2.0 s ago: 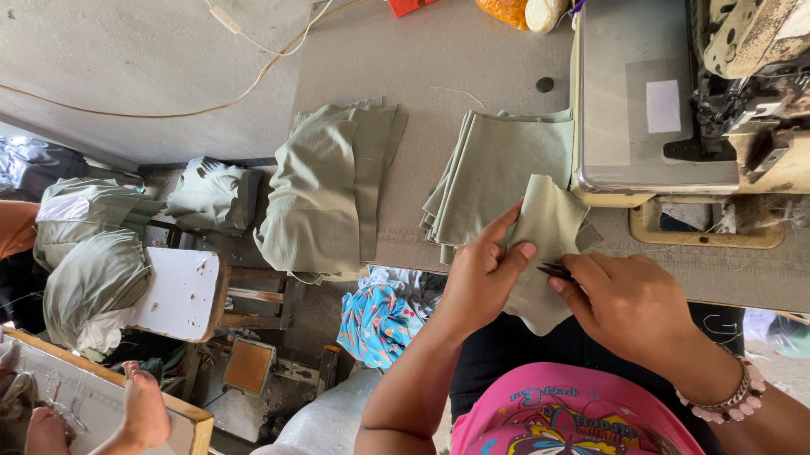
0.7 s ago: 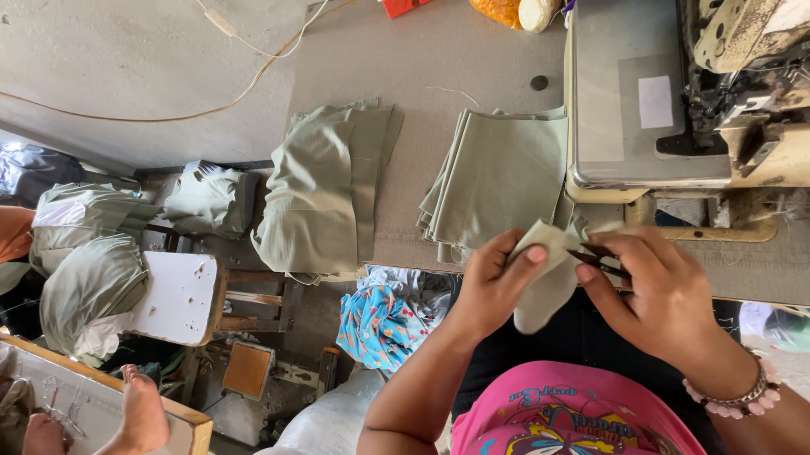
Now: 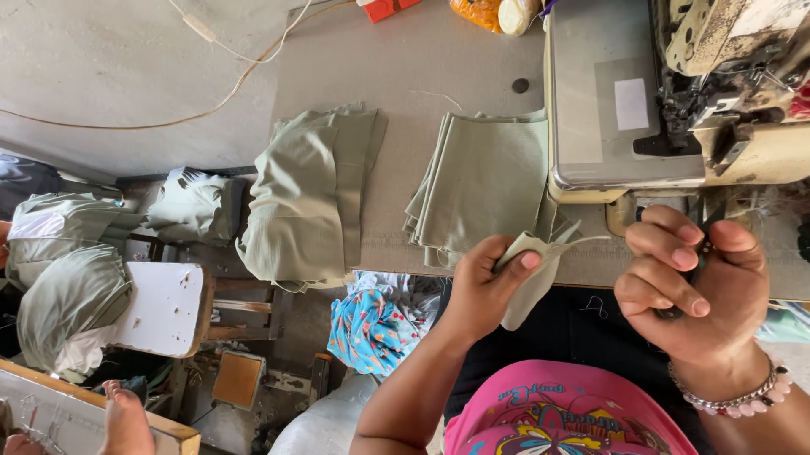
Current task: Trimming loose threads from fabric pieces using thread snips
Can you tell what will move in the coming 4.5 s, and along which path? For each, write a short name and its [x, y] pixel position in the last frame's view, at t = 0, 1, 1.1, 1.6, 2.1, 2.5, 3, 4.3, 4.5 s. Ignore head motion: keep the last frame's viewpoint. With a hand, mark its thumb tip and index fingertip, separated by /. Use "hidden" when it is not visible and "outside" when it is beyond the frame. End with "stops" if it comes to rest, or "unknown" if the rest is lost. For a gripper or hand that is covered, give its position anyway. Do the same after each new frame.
dark metal thread snips: [697, 246] [587, 270] [586, 270] [589, 275] [588, 272] [615, 295] [587, 277] stops
left hand: [536, 257]/[528, 263] [538, 259]/[532, 271] [538, 260]/[537, 264] [542, 259]/[520, 284] [542, 262]/[537, 271] [545, 258]/[523, 281] stops
right hand: [717, 230]/[700, 243] [568, 276]/[577, 258] [568, 277]/[577, 259] [571, 280]/[582, 266] [571, 277]/[582, 263] [582, 297]/[597, 284] [566, 278]/[580, 268] [567, 278]/[590, 277] [566, 277]/[592, 282]

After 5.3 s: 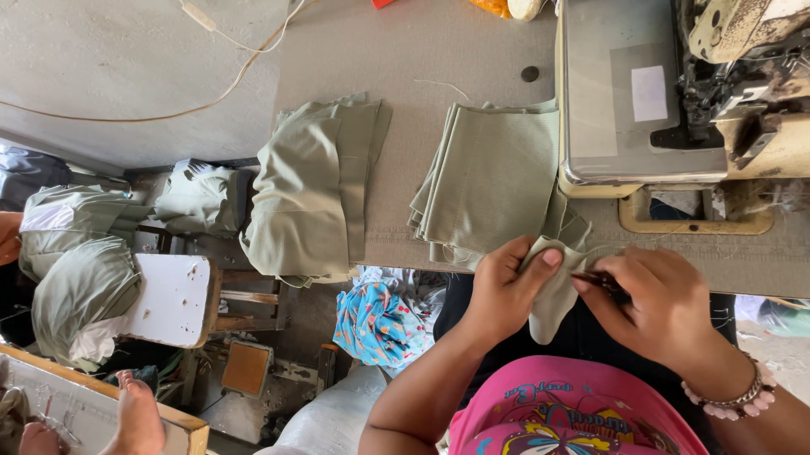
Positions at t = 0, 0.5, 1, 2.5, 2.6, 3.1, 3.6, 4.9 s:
sage green fabric piece: [557, 287] [554, 285] [554, 285] [557, 281] [562, 283] [569, 273] [563, 279] [562, 283]
dark metal thread snips: [604, 283] [593, 275] [593, 275] [597, 278] [604, 283] [625, 288] [606, 280] [605, 286]
left hand: [558, 252]/[538, 277] [557, 254]/[545, 276] [555, 253]/[538, 279] [558, 255]/[526, 283] [562, 258]/[534, 287] [561, 255]/[528, 281] stops
right hand: [577, 281]/[597, 272] [577, 274]/[603, 280] [577, 272]/[601, 277] [578, 280]/[591, 265] [581, 286]/[598, 272] [595, 284]/[610, 271] [583, 278]/[599, 271] [580, 284]/[596, 276]

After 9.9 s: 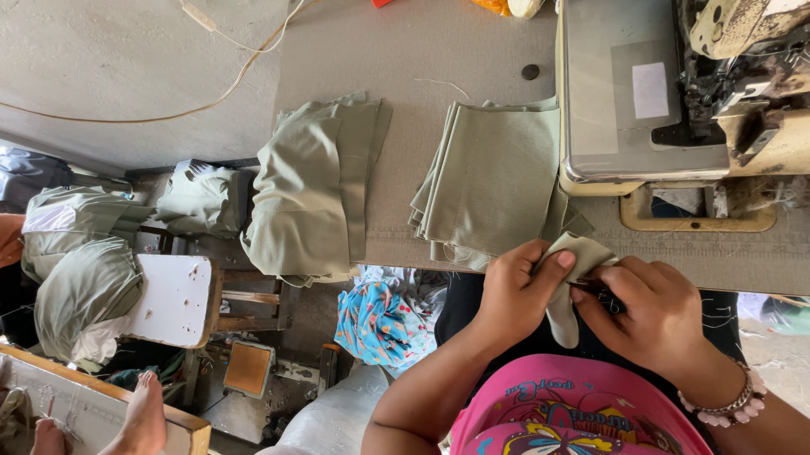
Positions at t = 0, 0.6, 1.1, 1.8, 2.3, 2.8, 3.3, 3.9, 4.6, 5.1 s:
sage green fabric piece: [564, 286] [575, 293] [569, 286] [566, 308] [649, 291] [571, 274] [578, 277] [569, 275] [593, 281] [574, 269]
dark metal thread snips: [601, 291] [644, 302] [652, 299] [627, 345] [737, 237] [610, 295] [642, 324] [610, 296] [621, 298] [611, 295]
left hand: [569, 255]/[537, 283] [570, 250]/[549, 275] [577, 255]/[543, 280] [587, 262]/[552, 284] [596, 293]/[560, 303] [572, 257]/[529, 283] [576, 254]/[535, 278] [576, 257]/[533, 283] [603, 264]/[568, 287] [581, 250]/[537, 275]
right hand: [576, 289]/[596, 283] [607, 293]/[614, 277] [616, 301]/[599, 310] [609, 309]/[617, 307] [672, 240]/[680, 238] [593, 301]/[603, 285] [608, 321]/[623, 312] [592, 294]/[605, 288] [603, 297]/[613, 288] [592, 296]/[608, 288]

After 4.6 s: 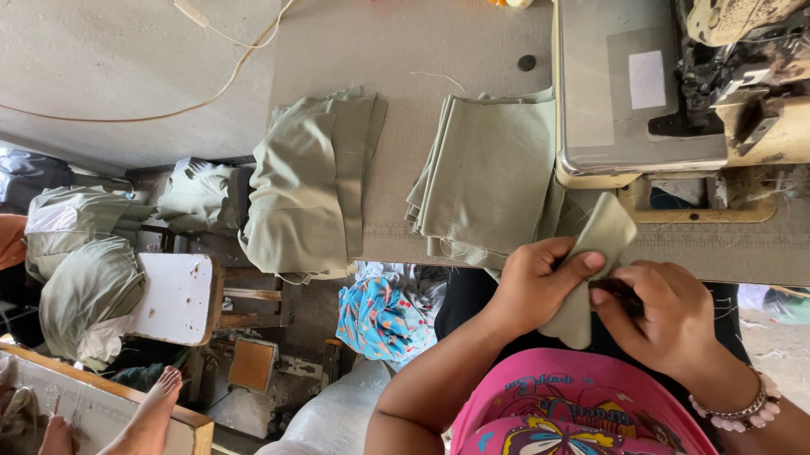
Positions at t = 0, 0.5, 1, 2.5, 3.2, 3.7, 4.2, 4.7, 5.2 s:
sage green fabric piece: [590, 274] [570, 262] stops
left hand: [599, 257]/[565, 281] [577, 244]/[533, 269] [580, 249]/[539, 274] stops

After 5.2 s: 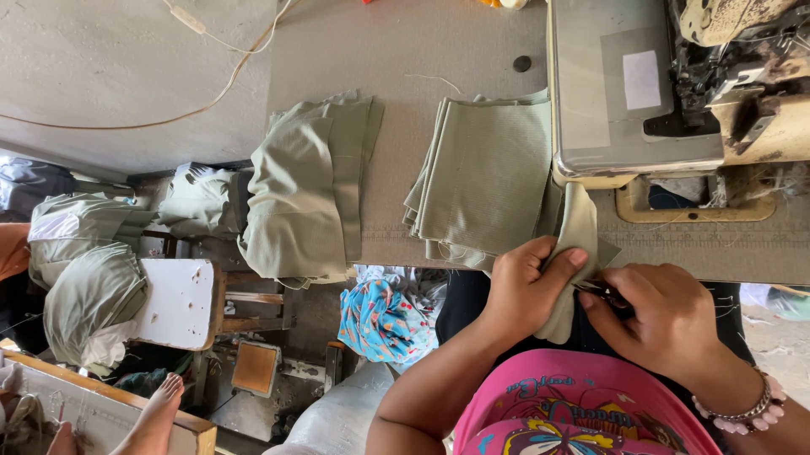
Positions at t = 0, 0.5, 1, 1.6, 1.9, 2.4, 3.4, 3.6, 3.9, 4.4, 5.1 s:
sage green fabric piece: [573, 268] [593, 270] [588, 266] [574, 267] stops
dark metal thread snips: [606, 293] [626, 297] [594, 352] [610, 295] [608, 298] [606, 299] [606, 301] [603, 300] [604, 316] [600, 301] [584, 353]
left hand: [579, 253]/[540, 279] [599, 260]/[555, 281] [595, 252]/[550, 272] [580, 251]/[538, 274] [585, 253]/[542, 276] [578, 250]/[538, 274] [578, 248]/[536, 272] [577, 248]/[537, 274] [585, 251]/[543, 274] [575, 247]/[535, 272] [581, 245]/[542, 269]
right hand: [588, 292]/[601, 286] [603, 299]/[616, 291] [588, 361]/[593, 331] [591, 296]/[603, 287] [590, 298]/[600, 288] [587, 295]/[602, 295] [587, 298]/[603, 297] [585, 295]/[600, 297] [584, 315]/[597, 304] [584, 298]/[596, 295] [573, 353]/[586, 340]

